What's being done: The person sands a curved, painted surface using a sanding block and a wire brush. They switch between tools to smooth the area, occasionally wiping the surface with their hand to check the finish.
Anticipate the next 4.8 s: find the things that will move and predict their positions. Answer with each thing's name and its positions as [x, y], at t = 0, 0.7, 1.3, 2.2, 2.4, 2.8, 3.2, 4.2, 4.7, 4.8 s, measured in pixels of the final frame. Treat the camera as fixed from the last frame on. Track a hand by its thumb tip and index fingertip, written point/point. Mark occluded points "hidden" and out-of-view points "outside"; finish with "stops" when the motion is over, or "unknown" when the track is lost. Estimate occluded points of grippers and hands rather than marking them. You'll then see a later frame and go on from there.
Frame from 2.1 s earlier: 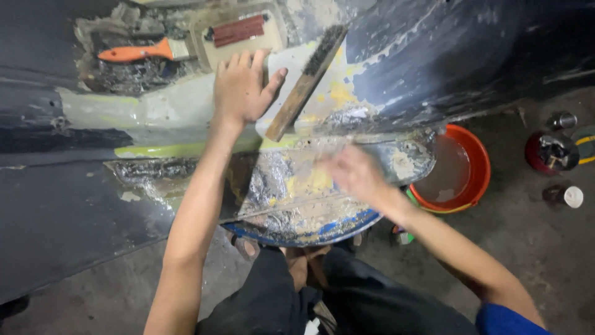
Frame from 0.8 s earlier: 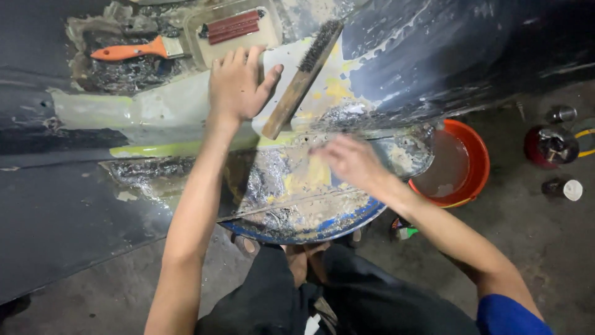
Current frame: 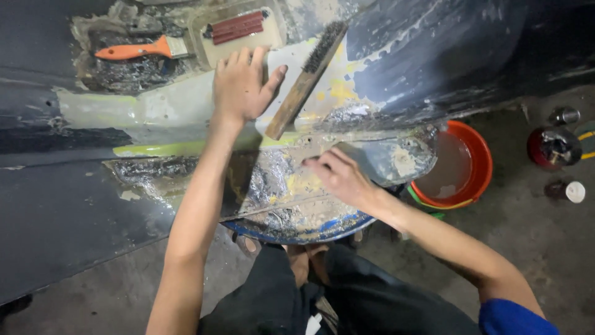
small dark red sanding block: [313, 162] [318, 157] [318, 160] [321, 139] [338, 138] [332, 136] [316, 154] stops
left hand: [283, 67]/[265, 50] [286, 66]/[267, 48] [284, 66]/[264, 50] [282, 66]/[262, 48] [281, 65]/[262, 49] [280, 65]/[262, 47] [252, 44]/[250, 58] [223, 62]/[220, 44] [215, 27]/[209, 26] [221, 25]/[215, 23]
right hand: [316, 166]/[303, 161] [313, 159]/[331, 173] [316, 168]/[311, 158] [325, 146]/[311, 144] [340, 142]/[331, 139] [327, 138]/[328, 136] [311, 157]/[311, 155] stops

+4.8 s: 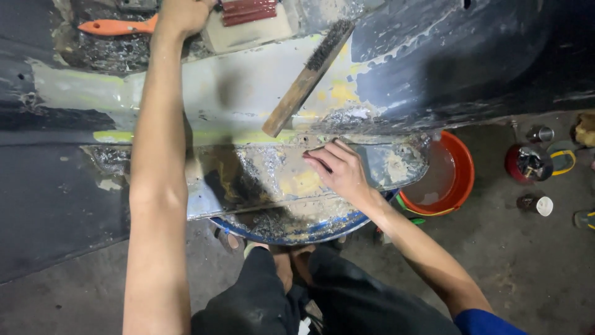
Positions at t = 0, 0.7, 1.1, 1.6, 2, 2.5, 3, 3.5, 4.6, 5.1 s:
small dark red sanding block: [314, 154] [313, 152] [310, 155] [314, 165] [324, 172] [334, 162] [326, 173] [322, 179] hidden [301, 165]
clear plastic tub with red sandpaper rolls: [248, 18] [252, 29] [255, 39] [265, 109] [265, 116] [266, 119] [272, 122] [273, 125] [278, 122] [273, 82]
right hand: [307, 157]/[308, 155] [306, 156]/[307, 151] [305, 156]/[306, 150] [309, 163]/[304, 153] [316, 166]/[310, 156] [323, 165]/[314, 159] [313, 175]/[305, 165] [308, 175]/[307, 169] [318, 175]/[312, 169] [307, 170]/[298, 163]

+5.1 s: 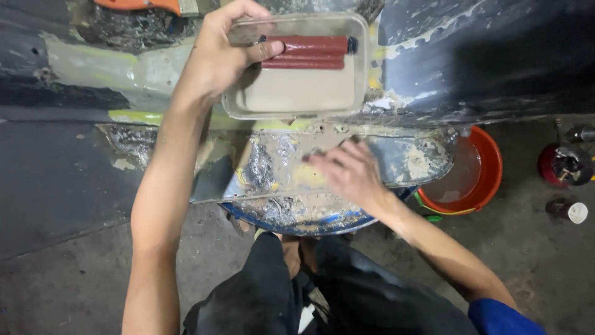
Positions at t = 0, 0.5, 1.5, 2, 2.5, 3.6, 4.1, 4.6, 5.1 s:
small dark red sanding block: [316, 156] [325, 144] [325, 161] [363, 146] [352, 146] [332, 141] [347, 144] [367, 135] [319, 153]
clear plastic tub with red sandpaper rolls: [296, 67] outside [299, 15] stops
left hand: [278, 48]/[269, 25] outside [342, 88]/[349, 85] [349, 158]/[348, 150] [324, 152]/[336, 141] [309, 134]/[316, 130] [310, 137]/[314, 134] [337, 165]/[347, 145] [345, 206]/[332, 179]
right hand: [322, 161]/[313, 154] [322, 152]/[318, 148] [328, 161]/[323, 157] [359, 155]/[366, 163] [348, 156]/[352, 160] [329, 151]/[330, 153] [339, 152]/[341, 156] [363, 146]/[364, 142] [324, 152]/[318, 151]

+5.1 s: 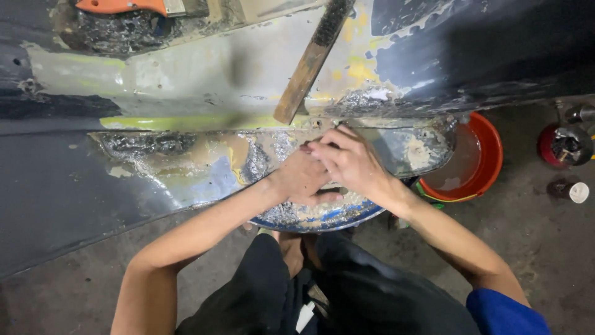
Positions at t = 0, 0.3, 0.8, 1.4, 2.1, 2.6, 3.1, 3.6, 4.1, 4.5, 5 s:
small dark red sanding block: [315, 147] [315, 150] [312, 154] [321, 130] [325, 135] [330, 158] [313, 170] [307, 182] [306, 176] [321, 151] [318, 154]
left hand: [344, 201]/[330, 174] [344, 201]/[345, 164] [339, 200]/[342, 167] [343, 203]/[336, 170] [342, 197]/[350, 162] [351, 183]/[352, 143] [344, 161]/[359, 125] [323, 124]/[353, 120] [350, 168]/[353, 124] [355, 177]/[353, 125] [339, 149]/[351, 124]
right hand: [320, 146]/[315, 145] [325, 150]/[317, 145] [320, 153]/[314, 150] [321, 139]/[319, 138] [321, 143]/[328, 148] [330, 163]/[328, 156] [329, 179]/[317, 168] [308, 175]/[308, 175] [306, 175]/[307, 174] [314, 165]/[315, 164] [311, 166]/[308, 162]

